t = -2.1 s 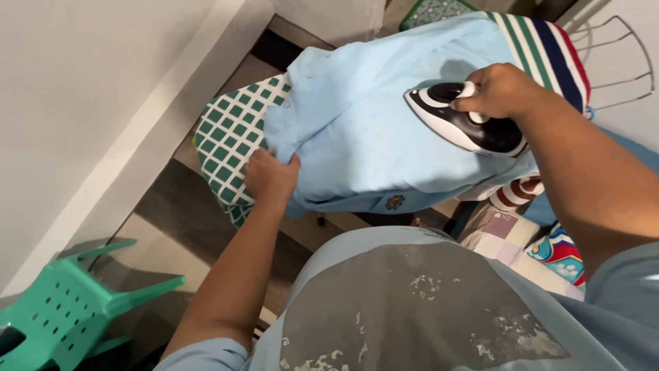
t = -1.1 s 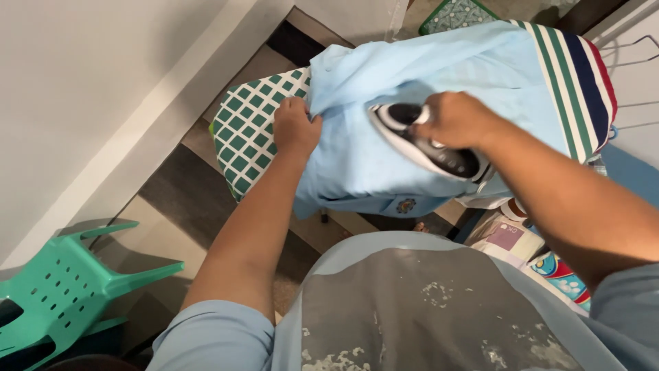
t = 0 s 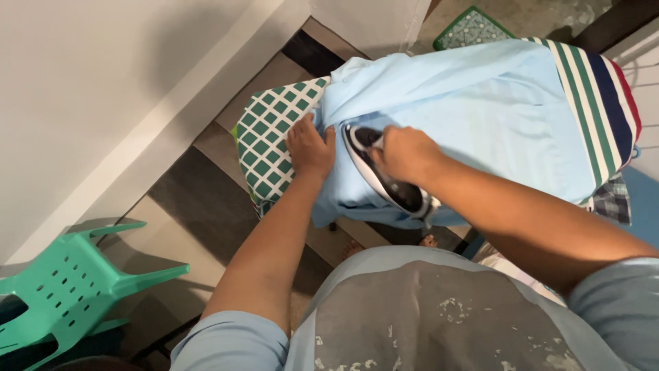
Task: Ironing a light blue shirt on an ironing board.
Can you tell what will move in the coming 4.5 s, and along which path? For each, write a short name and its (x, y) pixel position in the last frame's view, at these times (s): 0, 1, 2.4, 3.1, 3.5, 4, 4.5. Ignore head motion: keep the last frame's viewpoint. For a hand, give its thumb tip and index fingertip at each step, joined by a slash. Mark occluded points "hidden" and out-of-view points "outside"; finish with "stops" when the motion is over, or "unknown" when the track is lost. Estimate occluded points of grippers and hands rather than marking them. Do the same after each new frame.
black and white iron: (387, 171) (388, 173) (387, 166) (413, 180) (478, 146) (491, 145) (390, 146)
left hand: (331, 129)/(309, 113) (331, 134)/(316, 116) (323, 147)/(295, 135) (310, 160)/(301, 165) (320, 162)/(304, 155) (372, 159)/(363, 138) (339, 94)/(331, 89)
right hand: (371, 156)/(392, 150) (372, 156)/(394, 149) (368, 154)/(387, 143) (397, 183)/(401, 162) (460, 139)/(472, 125) (474, 137)/(489, 125) (372, 137)/(385, 127)

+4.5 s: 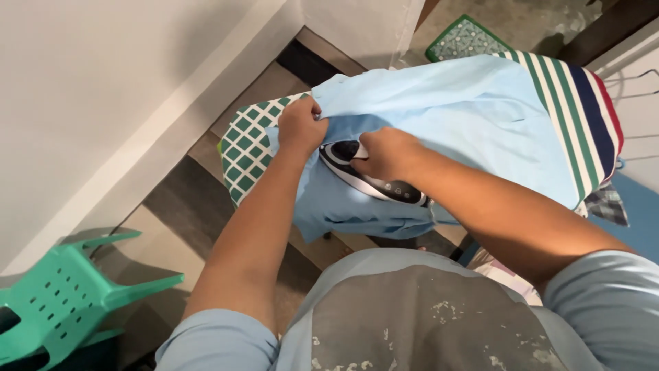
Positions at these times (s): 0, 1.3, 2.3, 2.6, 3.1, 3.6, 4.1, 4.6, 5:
black and white iron: (374, 173) (361, 143) (429, 142) (424, 179) (381, 126) (400, 116) (425, 146) (367, 170) (350, 157)
light blue shirt: (427, 142) (412, 142) (403, 140) (410, 142) (406, 144) (404, 142) (405, 140) (412, 146) (416, 144)
left hand: (325, 118)/(318, 113) (317, 117)/(309, 113) (356, 152)/(354, 133) (347, 150)/(338, 126) (340, 148)/(331, 123) (340, 148)/(332, 124) (339, 150)/(343, 132) (310, 124)/(303, 122) (311, 126)/(306, 125)
right hand: (355, 165)/(370, 153) (341, 128)/(361, 120) (413, 119)/(437, 115) (407, 168)/(424, 158) (364, 115)/(381, 103) (384, 109)/(396, 95) (412, 126)/(435, 122) (349, 153)/(372, 147) (334, 135)/(354, 136)

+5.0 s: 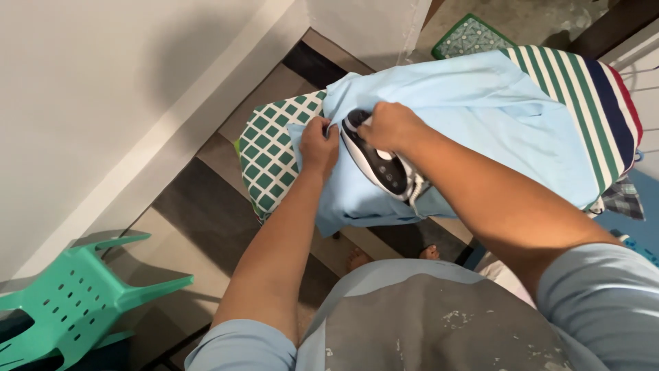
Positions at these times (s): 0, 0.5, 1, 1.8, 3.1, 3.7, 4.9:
black and white iron: (379, 155) (381, 155) (413, 145) (437, 163) (530, 178) (605, 172) (562, 168)
light blue shirt: (443, 139) (445, 139) (446, 138) (449, 140) (469, 144) (457, 146) (526, 127)
left hand: (335, 125)/(330, 125) (336, 125)/(331, 124) (333, 123)/(330, 123) (361, 127)/(359, 116) (423, 116)/(414, 131) (543, 79)/(553, 68) (497, 119)/(486, 131)
right hand: (362, 133)/(382, 133) (360, 135)/(383, 131) (396, 124)/(420, 117) (422, 145)/(445, 140) (519, 174)/(524, 157) (593, 169)/(596, 155) (557, 168)/(561, 155)

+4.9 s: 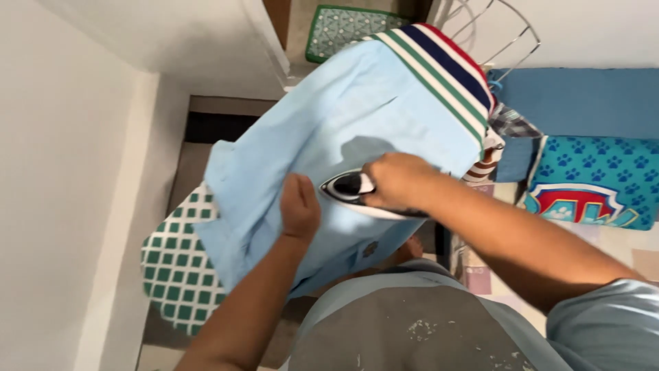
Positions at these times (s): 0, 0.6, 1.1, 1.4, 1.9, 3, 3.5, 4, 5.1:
black and white iron: (375, 195) (444, 139) (368, 189) (379, 160) (317, 167) (317, 117) (308, 122) (304, 123) (359, 177)
light blue shirt: (335, 167) (313, 176) (321, 172) (322, 175) (329, 174) (309, 178) (306, 174) (303, 173) (315, 173)
left hand: (303, 176)/(304, 188) (326, 195)/(314, 168) (272, 132)/(271, 123) (265, 114)/(259, 109) (261, 118)/(259, 112) (244, 112)/(243, 119) (244, 113)/(243, 120) (243, 111)/(244, 119) (274, 177)/(272, 156)
right hand: (367, 201)/(371, 181) (434, 125)/(462, 126) (359, 192)/(374, 175) (365, 150)/(389, 141) (307, 167)/(312, 152) (305, 116)/(309, 98) (295, 122)/(295, 100) (290, 124)/(294, 105) (348, 175)/(362, 162)

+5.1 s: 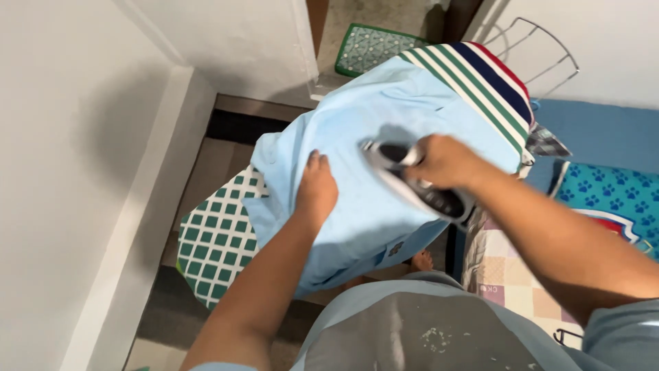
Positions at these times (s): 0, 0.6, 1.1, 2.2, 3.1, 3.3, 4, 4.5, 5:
black and white iron: (418, 180) (452, 153) (447, 202) (409, 173) (414, 124) (411, 130) (429, 91) (427, 76) (420, 81)
light blue shirt: (366, 175) (368, 176) (375, 182) (385, 168) (389, 161) (398, 164) (407, 156) (407, 150) (404, 151)
left hand: (325, 175)/(324, 154) (344, 172)/(346, 161) (362, 166)/(365, 149) (421, 69)/(431, 66) (434, 54)/(444, 45) (413, 72)/(406, 46) (391, 53)/(388, 50) (398, 45)/(390, 44) (397, 50)/(389, 47)
right hand: (408, 177)/(421, 166) (438, 139)/(459, 131) (432, 199)/(444, 186) (401, 154)/(396, 161) (416, 100)/(409, 110) (412, 106)/(406, 113) (437, 58)/(432, 62) (436, 41)/(431, 45) (428, 45)/(426, 47)

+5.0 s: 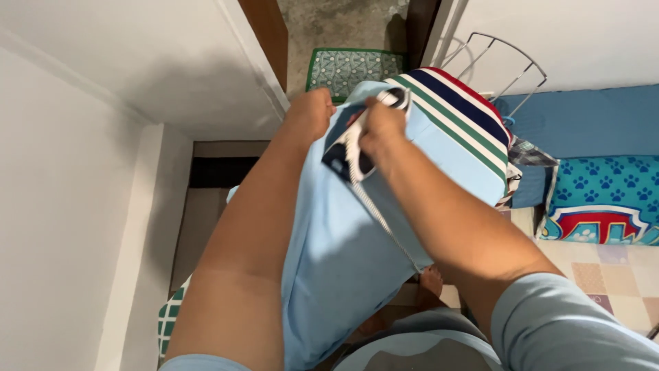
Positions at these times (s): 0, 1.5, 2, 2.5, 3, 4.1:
black and white iron: (366, 134) (366, 131) (361, 246) (480, 224) (472, 169) (472, 83)
light blue shirt: (366, 206) (344, 219) (345, 233) (360, 250) stops
left hand: (336, 108)/(327, 105) (303, 136)/(299, 133) (308, 163)/(310, 159) (369, 226)/(361, 198) (374, 230)/(364, 207) (468, 186)/(456, 167)
right hand: (366, 98)/(365, 99) (368, 93)/(363, 93) (358, 215)/(354, 218) (468, 196)/(471, 200) (460, 149)/(482, 152) (466, 70)/(477, 68)

